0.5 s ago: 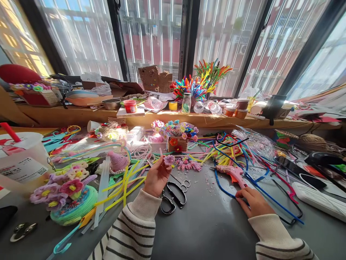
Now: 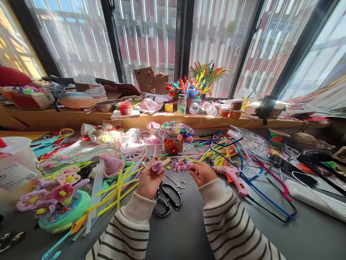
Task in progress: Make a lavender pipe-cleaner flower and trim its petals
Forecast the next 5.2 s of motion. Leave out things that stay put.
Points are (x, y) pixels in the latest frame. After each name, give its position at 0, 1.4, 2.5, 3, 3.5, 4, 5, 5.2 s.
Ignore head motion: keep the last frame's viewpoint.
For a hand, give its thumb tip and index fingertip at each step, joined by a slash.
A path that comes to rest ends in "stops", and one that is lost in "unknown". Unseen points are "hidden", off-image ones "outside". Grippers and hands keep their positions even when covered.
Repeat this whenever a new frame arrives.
lavender pipe-cleaner flower: (157, 166) (165, 159) (170, 164) (173, 164) stops
left hand: (156, 161)/(156, 158) (158, 162)/(160, 157) (164, 164)/(165, 162) (167, 165)/(167, 162) (170, 166)/(170, 162) (171, 167)/(171, 162) stops
right hand: (191, 172)/(189, 172) (170, 171)/(168, 171) (185, 165)/(184, 163) (180, 168)/(182, 165) (180, 168)/(183, 165) (180, 169)/(182, 166) stops

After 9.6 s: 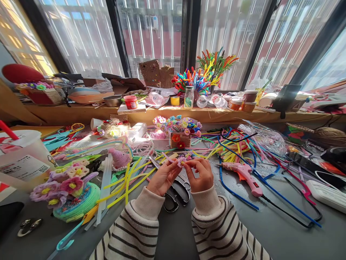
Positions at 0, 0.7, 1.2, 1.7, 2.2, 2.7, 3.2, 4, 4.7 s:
lavender pipe-cleaner flower: (181, 162) (182, 162) (181, 163) (180, 162) (177, 164) (171, 162) (163, 161) (159, 160) (170, 165)
small yellow flower center: (182, 163) hidden hidden hidden (178, 165) (172, 161) (164, 162) (160, 160) hidden
cream-colored lighter: (172, 156) (172, 156) (172, 156) (172, 156) (172, 156) (172, 156) (172, 156) (182, 151) (192, 145)
left hand: (177, 162)/(176, 160) (178, 163)/(176, 161) (178, 163)/(175, 162) (177, 162)/(175, 160) (175, 162)/(174, 159) (167, 161)/(167, 152) (161, 159)/(162, 149) (156, 152)/(155, 150) (173, 157)/(175, 158)
right hand: (187, 165)/(185, 165) (187, 164)/(185, 166) (186, 165)/(184, 167) (187, 164)/(185, 165) (192, 160)/(187, 161) (186, 178)/(185, 177) (191, 181)/(187, 179) (170, 158)/(167, 160) (185, 148)/(183, 147)

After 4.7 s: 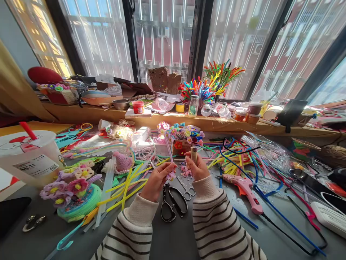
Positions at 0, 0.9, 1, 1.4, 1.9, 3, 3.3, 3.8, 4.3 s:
lavender pipe-cleaner flower: (171, 173) (180, 177) (173, 169) (169, 151) (170, 152) (175, 154) (176, 155) (177, 155) (178, 157)
small yellow flower center: hidden hidden hidden hidden (171, 153) (176, 155) (177, 156) (178, 156) (179, 157)
cream-colored lighter: (194, 155) (192, 160) (193, 156) (188, 159) (186, 158) (183, 170) stops
left hand: (175, 166)/(177, 167) (179, 174)/(181, 175) (172, 166)/(175, 166) (165, 152)/(164, 149) (166, 155)/(163, 154) (170, 158)/(166, 155) (171, 159)/(167, 156) stops
right hand: (186, 158)/(185, 156) (183, 159)/(183, 163) (188, 157)/(185, 159) (183, 159)/(183, 162) (181, 160)/(188, 158) (187, 154)/(182, 173) stops

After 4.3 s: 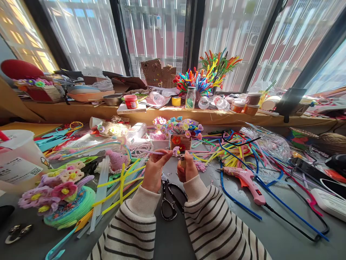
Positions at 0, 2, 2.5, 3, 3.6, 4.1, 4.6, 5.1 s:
lavender pipe-cleaner flower: (176, 152) (176, 152) (176, 152) (176, 151) (169, 149) (166, 150) (168, 151) (178, 153)
small yellow flower center: (178, 152) (178, 152) (178, 152) (177, 152) (169, 150) (166, 150) (168, 151) (180, 153)
left hand: (171, 154)/(167, 153) (172, 154)/(167, 153) (172, 154)/(167, 153) (171, 154)/(167, 152) (162, 151)/(161, 150) (160, 150)/(159, 150) (162, 152)/(163, 149) (171, 156)/(170, 152)

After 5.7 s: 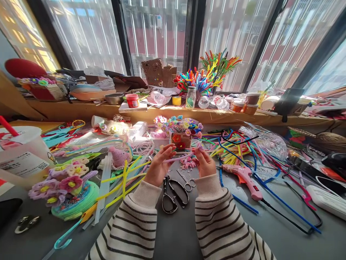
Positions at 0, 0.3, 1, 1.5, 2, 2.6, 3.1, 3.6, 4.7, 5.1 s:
lavender pipe-cleaner flower: (197, 148) (186, 152) (178, 152) (176, 149) (181, 152) (183, 155) (173, 148) (171, 148) (174, 144) (179, 138)
small yellow flower center: (184, 151) (186, 152) (178, 152) (176, 148) (181, 151) hidden hidden hidden (173, 142) hidden
small silver scissors: (187, 181) (187, 181) (187, 181) (187, 181) (187, 181) (187, 181) (187, 181) hidden (190, 155) (197, 155)
left hand: (173, 151)/(174, 146) (184, 161)/(183, 151) (181, 159)/(181, 154) (179, 155)/(179, 154) (183, 159)/(182, 159) (186, 161)/(184, 163) (174, 151)/(176, 153) (173, 153)/(175, 150) (180, 147)/(180, 146) (188, 154)/(188, 150)
right hand: (196, 150)/(192, 150) (186, 158)/(186, 159) (180, 160)/(180, 160) (180, 161)/(178, 161) (187, 159)/(185, 156) (189, 157)/(188, 157) (193, 188)/(194, 183) unknown

